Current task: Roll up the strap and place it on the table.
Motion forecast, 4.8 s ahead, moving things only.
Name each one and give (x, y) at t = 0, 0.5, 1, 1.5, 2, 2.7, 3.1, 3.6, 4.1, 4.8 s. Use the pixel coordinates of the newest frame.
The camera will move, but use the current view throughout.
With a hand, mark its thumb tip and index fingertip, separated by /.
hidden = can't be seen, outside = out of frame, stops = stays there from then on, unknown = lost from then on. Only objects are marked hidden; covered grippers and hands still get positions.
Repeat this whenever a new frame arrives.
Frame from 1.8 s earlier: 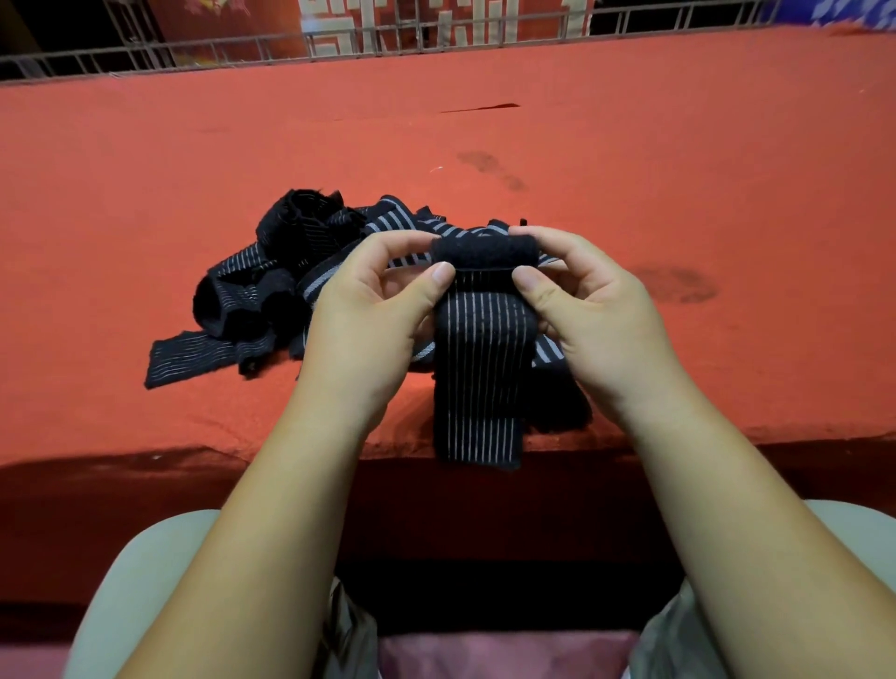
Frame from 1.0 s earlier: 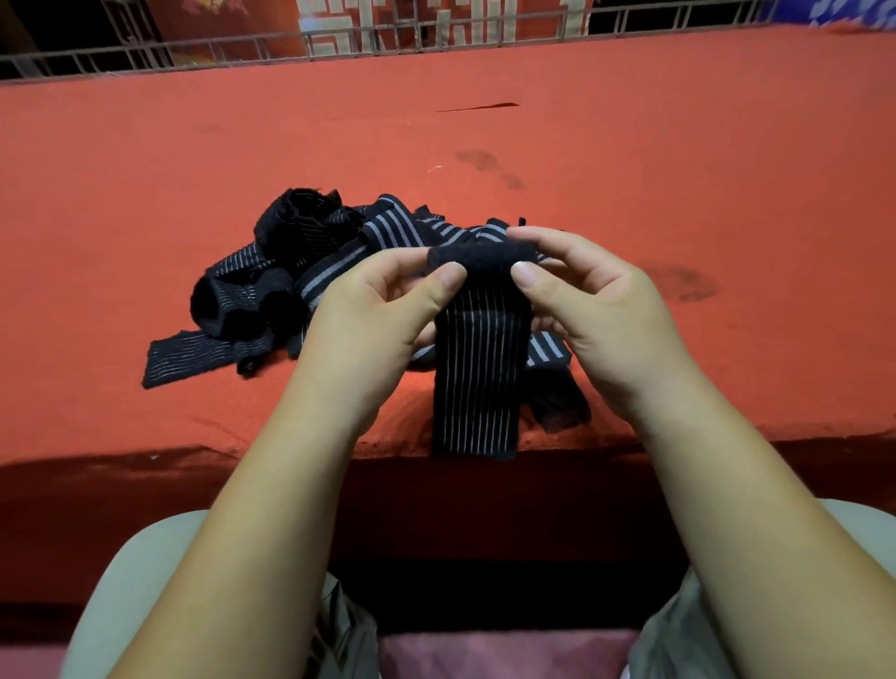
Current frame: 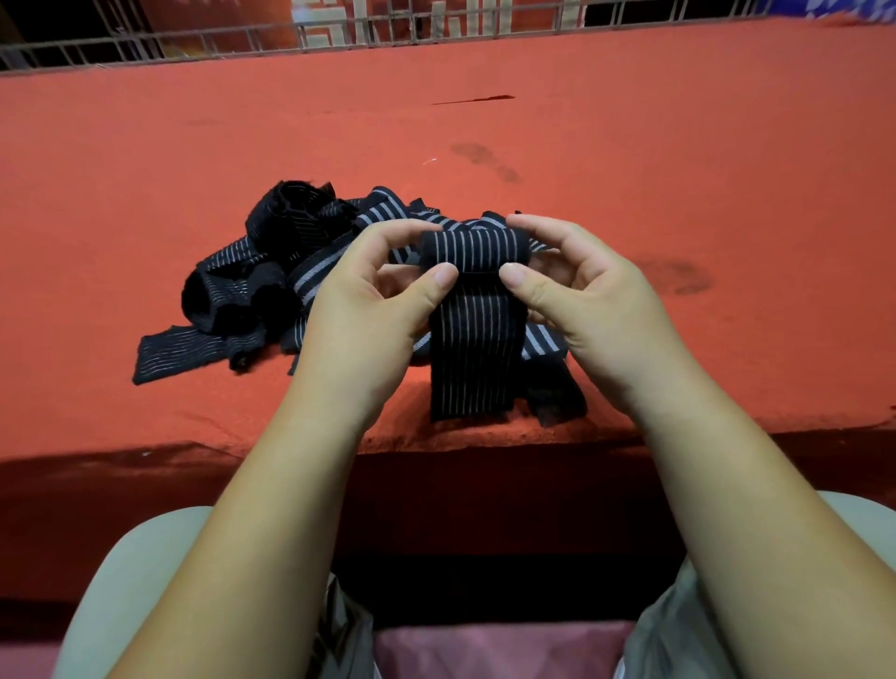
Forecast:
black pinstriped strap: (476, 287) (490, 289) (480, 282) (487, 283) (489, 280) (485, 265) (491, 262) (556, 262) (709, 262) (741, 279)
left hand: (446, 270)/(442, 235) (454, 286)/(440, 247) (447, 264)/(446, 241) (449, 286)/(449, 250) (448, 278)/(452, 250) (454, 271)/(442, 238) (457, 275)/(443, 249) (525, 284)/(520, 271) (682, 285)/(671, 263) (715, 293)/(697, 274)
right hand: (514, 276)/(511, 232) (521, 273)/(509, 246) (516, 268)/(509, 240) (524, 265)/(513, 246) (521, 255)/(506, 243) (523, 280)/(500, 257) (530, 283)/(514, 245) (589, 291)/(578, 228) (756, 263)/(746, 232) (785, 282)/(779, 265)

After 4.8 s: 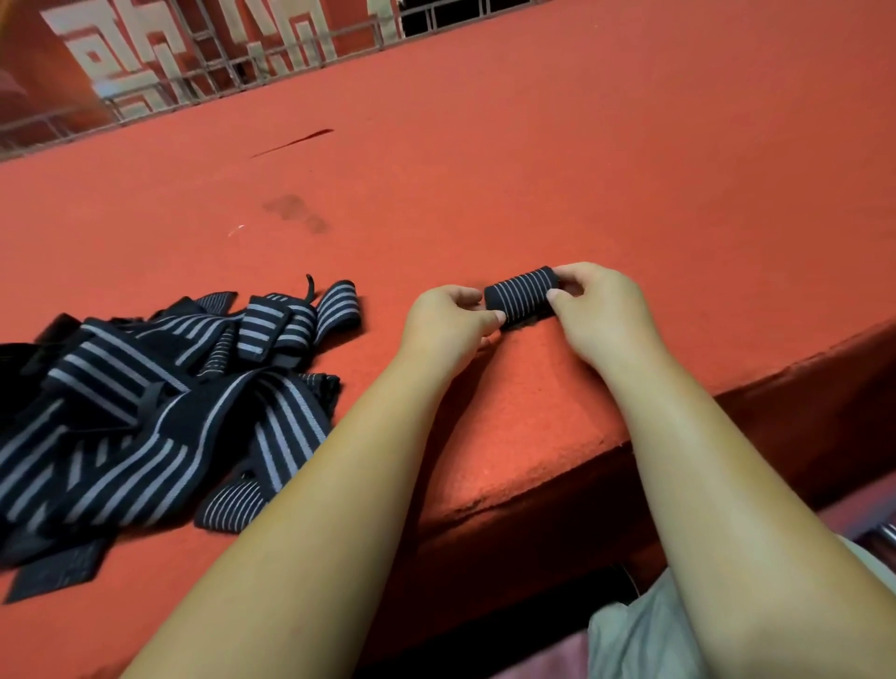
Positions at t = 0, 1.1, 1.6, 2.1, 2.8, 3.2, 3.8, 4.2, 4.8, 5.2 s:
black pinstriped strap: (232, 504) (232, 504) (232, 504) (232, 504) (280, 445) (301, 423) (295, 476) (291, 515) (319, 481) (285, 476)
black strap with wide grey stripes: (175, 448) (265, 428) (187, 435) (95, 460) (25, 515) stops
left hand: (500, 319)/(483, 300) (212, 419)/(215, 391) (271, 520)/(263, 412) (100, 427)/(86, 454) (259, 476)/(264, 448) (333, 465)/(299, 406) (281, 430)/(290, 414) (298, 462)/(285, 377) (295, 481)/(276, 374) (222, 399)/(229, 378)
right hand: (559, 289)/(553, 270) (335, 360)/(330, 368) (304, 400)/(305, 383) (311, 400)/(316, 378) (350, 381)/(332, 371) (372, 392)/(345, 385) (375, 418)/(348, 452) (341, 356)/(359, 398) (358, 396)/(364, 368) (333, 385)/(313, 333)

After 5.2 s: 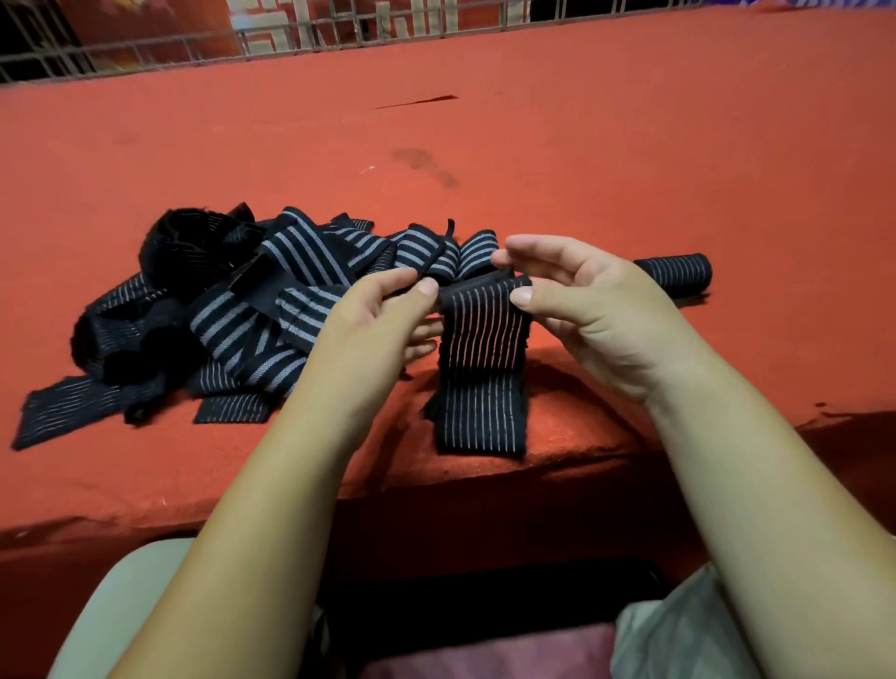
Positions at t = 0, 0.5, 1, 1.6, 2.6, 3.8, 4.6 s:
black pinstriped strap: (483, 364) (473, 357) (530, 322) (484, 421) (474, 394) (479, 371) (503, 392)
black pinstriped strap: hidden hidden hidden hidden hidden (438, 179) (442, 300)
black strap with wide grey stripes: (301, 325) (301, 325) (301, 325) (301, 325) (371, 343) (364, 459) hidden
left hand: (427, 289)/(421, 277) (415, 272)/(413, 263) (473, 445)/(477, 385) (425, 446)/(417, 404) (379, 268)/(401, 249) (424, 173)/(431, 174) (408, 281)/(416, 261)
right hand: (519, 303)/(510, 254) (486, 282)/(480, 297) (591, 245)/(583, 251) (512, 281)/(503, 291) (484, 261)/(484, 268) (491, 220)/(480, 215) (547, 261)/(541, 278)

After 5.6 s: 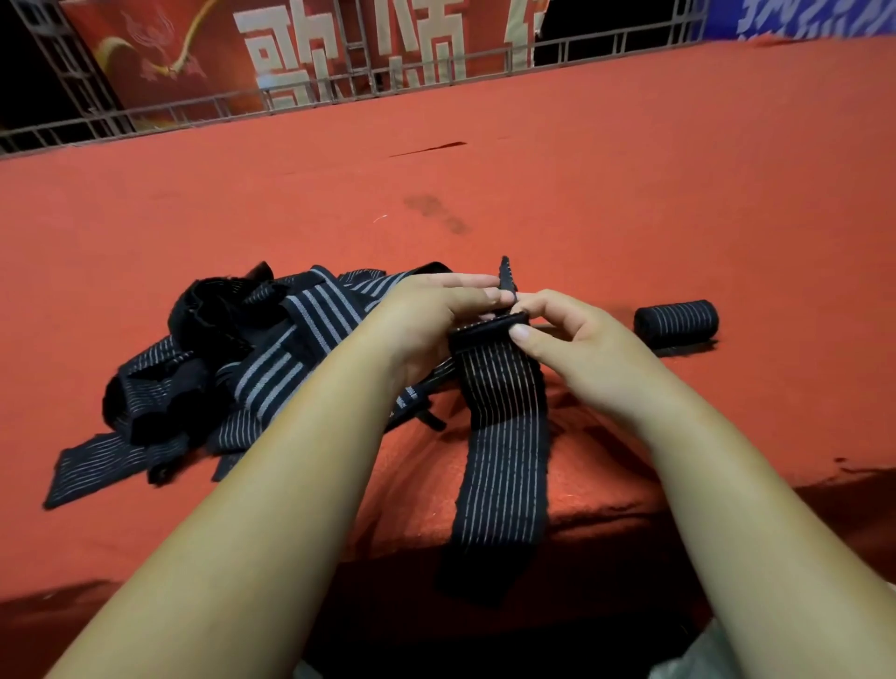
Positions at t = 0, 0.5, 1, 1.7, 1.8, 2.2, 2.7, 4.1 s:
black pinstriped strap: (504, 451) (502, 443) (529, 447) (588, 256) (582, 225) (481, 224) (416, 280) (388, 426)
black pinstriped strap: (504, 280) (528, 283) (471, 322) (403, 94) (414, 56) (463, 197) (401, 279) (380, 434)
left hand: (494, 301)/(501, 289) (479, 283)/(511, 291) (498, 243)/(521, 215) outside outside outside outside (280, 190)/(296, 182)
right hand: (516, 332)/(510, 330) (531, 315)/(523, 317) (581, 285)/(578, 287) outside outside outside outside (402, 384)/(400, 444)

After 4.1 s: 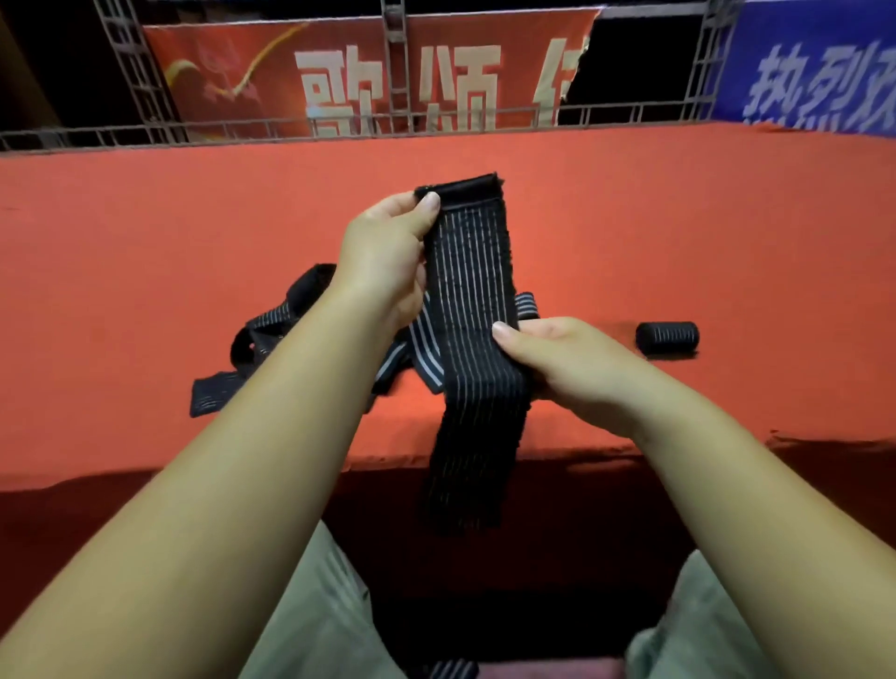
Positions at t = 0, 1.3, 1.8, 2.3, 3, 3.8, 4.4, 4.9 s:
black pinstriped strap: (480, 357) (481, 395) (484, 398) stops
black pinstriped strap: (480, 357) (481, 395) (484, 398) stops
left hand: (436, 208)/(445, 205) (458, 303)/(462, 299) (467, 319)/(472, 309) (473, 320)/(476, 308) (480, 303)/(484, 302) (473, 328)/(476, 312) (479, 326)/(477, 316) (471, 324)/(474, 316)
right hand: (496, 329)/(486, 370) (499, 316)/(495, 326) (501, 314)/(495, 310) (510, 318)/(506, 299) (511, 321)/(505, 307) (504, 321)/(502, 312) stops

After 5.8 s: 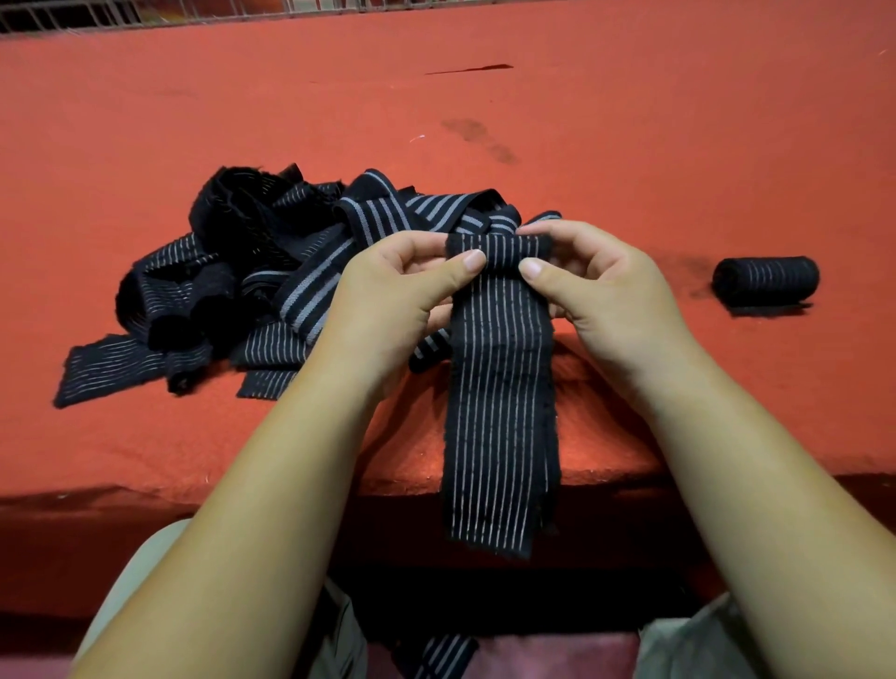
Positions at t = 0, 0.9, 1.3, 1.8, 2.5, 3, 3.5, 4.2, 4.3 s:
black pinstriped strap: (500, 375) (502, 359) (512, 332) (530, 329) (533, 324) (527, 301) (529, 302) (525, 276) (518, 276)
black pinstriped strap: (500, 375) (502, 359) (512, 332) (530, 329) (533, 324) (527, 301) (529, 302) (525, 276) (518, 276)
left hand: (476, 262)/(462, 251) (467, 253)/(461, 230) (482, 278)/(458, 293) (486, 375)/(467, 360) (507, 390)/(461, 385) (495, 223)/(500, 183) (499, 223)/(487, 184) (491, 215)/(504, 200) (480, 220)/(495, 201)
right hand: (531, 274)/(522, 242) (532, 247)/(519, 234) (558, 246)/(549, 235) (581, 251)/(581, 236) (581, 249)/(581, 221) (572, 225)/(568, 184) (573, 220)/(551, 194) (575, 224)/(576, 172) (565, 232)/(562, 182)

